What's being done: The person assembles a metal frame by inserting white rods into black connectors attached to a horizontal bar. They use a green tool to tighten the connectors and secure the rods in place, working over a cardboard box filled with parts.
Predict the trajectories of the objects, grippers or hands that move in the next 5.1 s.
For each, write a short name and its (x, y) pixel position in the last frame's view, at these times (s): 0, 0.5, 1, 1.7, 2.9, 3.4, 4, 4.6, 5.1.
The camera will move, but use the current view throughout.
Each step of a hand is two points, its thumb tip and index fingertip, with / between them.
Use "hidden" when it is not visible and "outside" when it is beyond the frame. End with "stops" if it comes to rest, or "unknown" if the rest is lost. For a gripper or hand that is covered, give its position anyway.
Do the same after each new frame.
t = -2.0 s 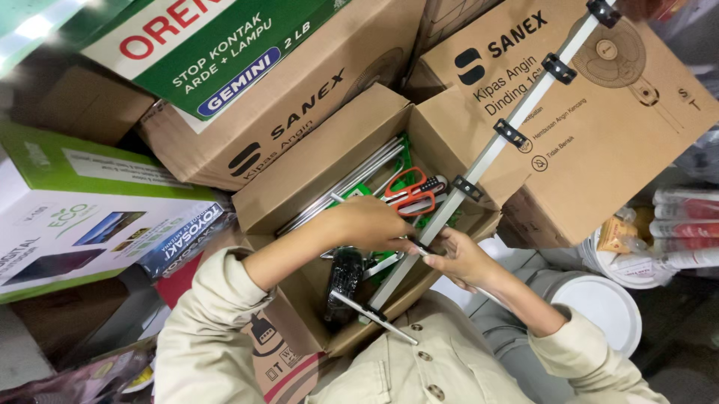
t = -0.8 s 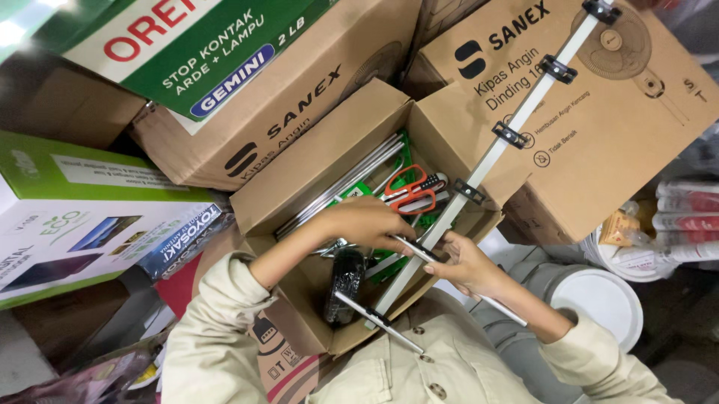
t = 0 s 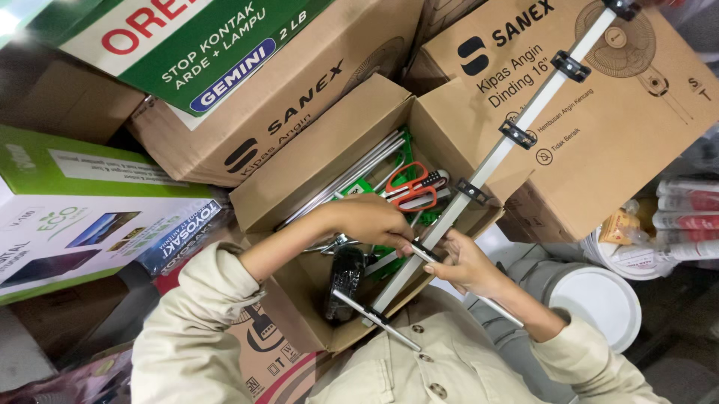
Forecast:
long metal bar with black connectors: (510, 137) (505, 138) (494, 154) (499, 146) (481, 141) (489, 138) (492, 135) (487, 137) (485, 145)
thin silver-white rod: (456, 277) (455, 280) (453, 283) (445, 280) (419, 273) (419, 266) (429, 264) (434, 271) (404, 257)
left hand: (408, 256)/(400, 255) (406, 256)/(399, 254) (406, 254)/(397, 250) (400, 254)/(395, 250) (385, 238)/(386, 236) (359, 227)/(366, 205) (361, 227)/(372, 219) (366, 235)/(371, 228) (419, 244)/(408, 211)
right hand: (428, 269)/(421, 238) (429, 270)/(421, 237) (428, 278)/(418, 250) (420, 272)/(413, 242) (429, 203)/(424, 189) (439, 202)/(435, 188) (442, 201)/(437, 183) (442, 204)/(434, 191) (436, 205)/(428, 196)

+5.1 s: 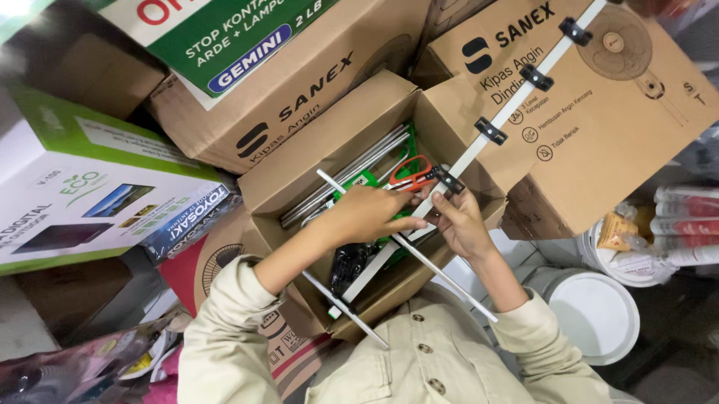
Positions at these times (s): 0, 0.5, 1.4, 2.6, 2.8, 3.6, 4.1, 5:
long metal bar with black connectors: (486, 136) (487, 134) (464, 151) (457, 167) (460, 165) (461, 148) (479, 145) (483, 173)
thin silver-white rod: (406, 244) (392, 250) (318, 272) (314, 265) (317, 267) (321, 258) (349, 263) (348, 257)
thin silver-white rod: hidden hidden hidden hidden hidden (511, 211) (514, 143) (409, 153)
left hand: (421, 230)/(411, 200) (415, 236)/(406, 195) (348, 261)/(340, 233) (383, 231)/(385, 215) (384, 232)/(387, 213) (385, 209)/(390, 197) (397, 206)/(409, 213) (402, 230)/(408, 227)
right hand: (438, 194)/(431, 186) (425, 204)/(425, 181) (491, 158)/(470, 136) (412, 167)/(402, 140) (401, 144)/(397, 141) (601, 248)/(596, 234) (544, 241)/(530, 235) (470, 210)/(469, 196)

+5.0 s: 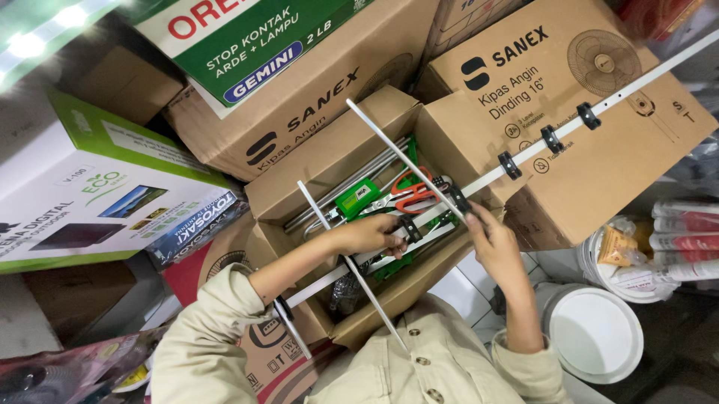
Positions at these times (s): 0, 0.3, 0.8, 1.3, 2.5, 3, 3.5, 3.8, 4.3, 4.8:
long metal bar with black connectors: (482, 183) (481, 181) (494, 167) (496, 167) (491, 162) (491, 158) stops
thin silver-white rod: (352, 265) (359, 271) (372, 255) (374, 255) (370, 255) (363, 249) stops
thin silver-white rod: (410, 164) (424, 192) (425, 204) (415, 195) (416, 200) (412, 197) (415, 206) (421, 198) (424, 207) (423, 206)
left hand: (405, 239)/(410, 236) (403, 238)/(395, 241) (418, 226)/(409, 228) (418, 227)/(412, 227) (413, 225)/(412, 219) (407, 168)/(388, 157) (409, 211)/(402, 199) (417, 200)/(418, 188) (413, 206)/(424, 185) (412, 194)/(402, 188)
right hand: (470, 218)/(468, 205) (475, 261)/(465, 254) (474, 274)/(464, 271) (461, 257)/(458, 263) (431, 219)/(430, 203) (428, 220)/(425, 194) (434, 226)/(428, 188) stops

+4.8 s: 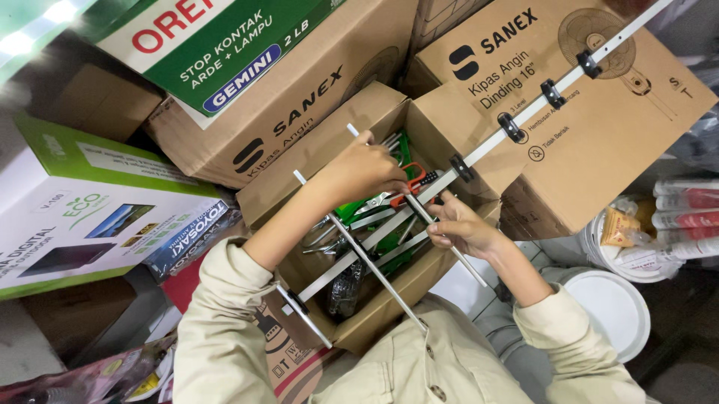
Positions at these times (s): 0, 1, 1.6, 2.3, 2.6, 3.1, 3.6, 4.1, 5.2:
long metal bar with black connectors: (484, 149) (493, 151) (511, 154) (505, 152) (493, 157) (507, 158) (503, 160) (504, 168) (504, 174)
thin silver-white rod: (361, 251) (365, 254) (363, 254) (361, 257) (356, 261) (356, 261) (361, 262) (366, 267) (365, 275)
thin silver-white rod: (417, 205) (426, 212) (428, 210) (426, 215) (419, 218) (418, 214) (421, 215) (427, 224) (432, 239)
left hand: (404, 194)/(395, 188) (412, 201)/(408, 200) (429, 212)/(419, 205) (419, 211)/(419, 206) (412, 213)/(410, 210) (416, 219)/(406, 212) (415, 212)/(412, 209) (416, 214)/(420, 210) (417, 215)/(417, 213)
right hand: (432, 229)/(422, 185) (421, 231)/(417, 195) (426, 234)/(423, 205) (425, 241)/(424, 200) (414, 249)/(418, 231) (419, 243)/(419, 235) (426, 225)/(419, 230) (429, 227)/(447, 248) (421, 237)/(417, 217)

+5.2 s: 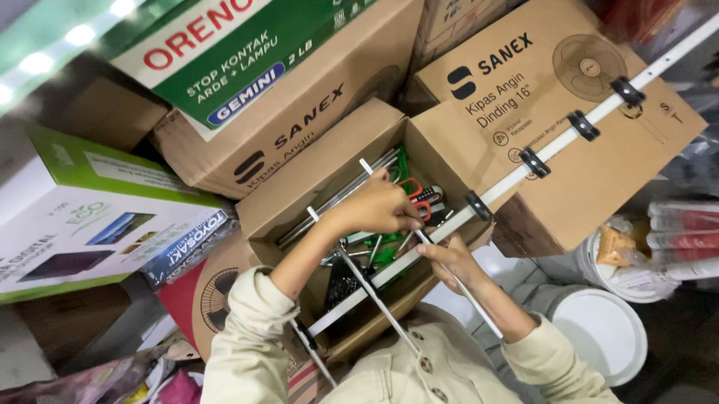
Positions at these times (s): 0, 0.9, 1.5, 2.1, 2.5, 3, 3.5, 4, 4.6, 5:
long metal bar with black connectors: (504, 185) (475, 162) (459, 165) (433, 172) (454, 183) (446, 176) (438, 168) (444, 163) (445, 155) (448, 157)
thin silver-white rod: (364, 282) (341, 276) (305, 253) (276, 307) (278, 293) (276, 296) (280, 299) (287, 295) (288, 291) (289, 290)
thin silver-white rod: (431, 248) (398, 227) (366, 212) (330, 257) (334, 250) (335, 253) (333, 251) (339, 244) stops
thin silver-white rod: hidden hidden hidden hidden hidden hidden (533, 245) (410, 168) (386, 186) (382, 189)
left hand: (417, 224)/(418, 222) (404, 239)/(392, 214) (394, 229)/(370, 206) (366, 247)/(346, 233) (371, 242)/(356, 233) (372, 242)/(354, 232) (373, 241)/(349, 227) (382, 235)/(358, 224) (383, 230)/(360, 216) (359, 226)/(362, 213)
right hand: (421, 245)/(417, 225) (425, 191)/(426, 190) (414, 193)/(418, 176) (427, 255)/(414, 243) (401, 192)/(384, 161) (430, 181)/(409, 161) (629, 296)/(611, 274) (463, 266)/(459, 260) (448, 261)/(450, 273) (435, 262)/(425, 249)

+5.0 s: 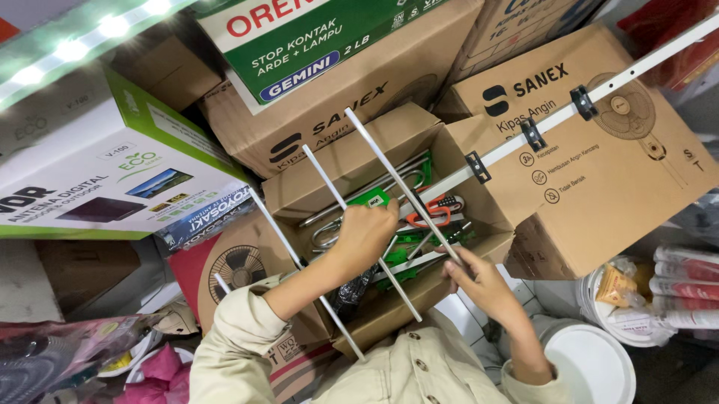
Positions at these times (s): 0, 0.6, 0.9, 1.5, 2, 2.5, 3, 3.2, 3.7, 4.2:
long metal bar with black connectors: (476, 167) (481, 168) (483, 168) (486, 165) (487, 170) (488, 172) (488, 169) (488, 172) (501, 182) (505, 185)
thin silver-white rod: (362, 233) (365, 231) (367, 230) (368, 228) (368, 231) (369, 231) (368, 231) (370, 231) (379, 240) (375, 241)
thin silver-white rod: (407, 191) (403, 197) (413, 193) (423, 198) (425, 202) (422, 196) (423, 197) (425, 197) (436, 207) (433, 209)
left hand: (381, 222)/(385, 209) (387, 228)/(391, 212) (389, 224)/(393, 212) (385, 227)/(394, 211) (391, 225)/(396, 217) (391, 226)/(397, 215) (389, 225)/(397, 216) (424, 229)/(398, 209) (445, 193)/(442, 204) (446, 202)/(441, 213)
right hand: (449, 267)/(440, 253) (426, 239)/(416, 226) (434, 225)/(420, 216) (440, 224)/(424, 215) (439, 221)/(428, 220) (437, 215)/(430, 220) (438, 217)/(433, 195) (438, 219)/(434, 197) (447, 232)/(448, 200) (442, 245)/(453, 197)

